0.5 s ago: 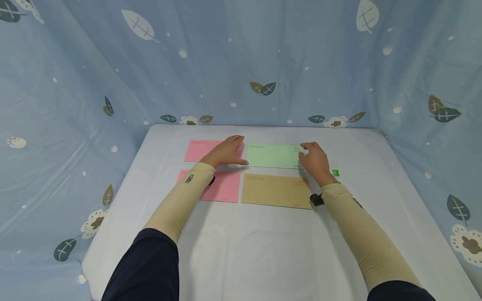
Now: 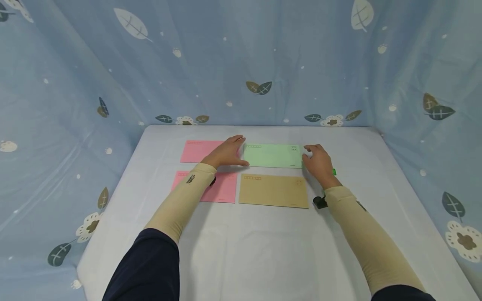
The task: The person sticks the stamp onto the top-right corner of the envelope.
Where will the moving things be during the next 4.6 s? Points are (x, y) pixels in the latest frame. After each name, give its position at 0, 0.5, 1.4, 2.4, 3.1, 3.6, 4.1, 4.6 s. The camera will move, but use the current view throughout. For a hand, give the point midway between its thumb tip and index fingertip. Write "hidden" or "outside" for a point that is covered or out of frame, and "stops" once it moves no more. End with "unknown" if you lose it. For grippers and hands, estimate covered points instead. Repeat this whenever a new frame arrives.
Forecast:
right hand: (305, 151) (316, 154) (333, 162) (335, 171) (334, 171) (333, 170) (335, 169) (335, 167)

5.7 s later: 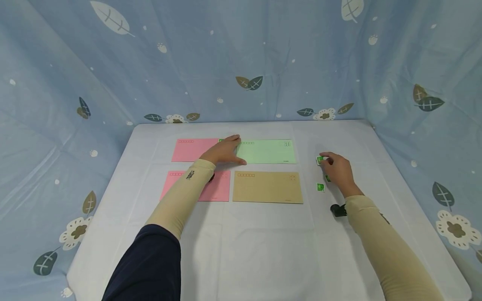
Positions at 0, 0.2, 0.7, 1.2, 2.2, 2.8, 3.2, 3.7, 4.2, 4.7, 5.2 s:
green postage stamp: (320, 159) (319, 159) (316, 158) (314, 156) (307, 152) (302, 149) (299, 148) (296, 147) (295, 147) (292, 145) (288, 145)
right hand: (322, 158) (321, 158) (319, 157) (317, 155) (310, 150) (304, 148) (302, 147) (299, 146) (297, 145) (294, 144) (290, 143)

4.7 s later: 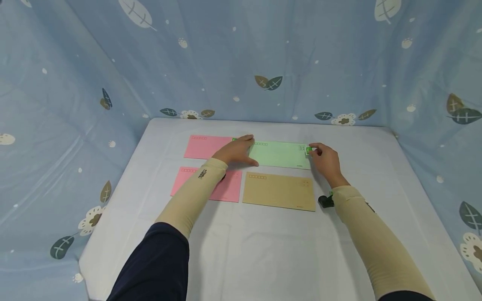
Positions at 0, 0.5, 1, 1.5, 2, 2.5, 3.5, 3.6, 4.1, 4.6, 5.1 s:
green postage stamp: (309, 150) (304, 148) (300, 148) (298, 147) stops
right hand: (311, 148) (306, 147) (303, 146) (299, 145) (299, 145) (297, 146) stops

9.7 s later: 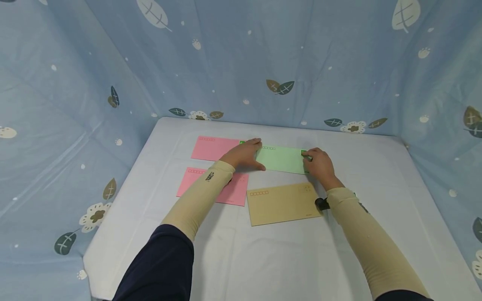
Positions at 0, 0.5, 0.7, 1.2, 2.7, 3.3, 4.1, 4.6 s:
right hand: (304, 157) (304, 157) (304, 157) (304, 156) (305, 155) (310, 156) (318, 159) (325, 162)

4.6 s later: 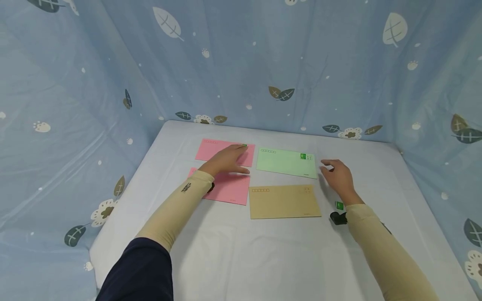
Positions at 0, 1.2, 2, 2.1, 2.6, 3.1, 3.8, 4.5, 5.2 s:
right hand: (323, 165) (334, 177) (345, 184) (346, 186) (351, 191) (352, 195) stops

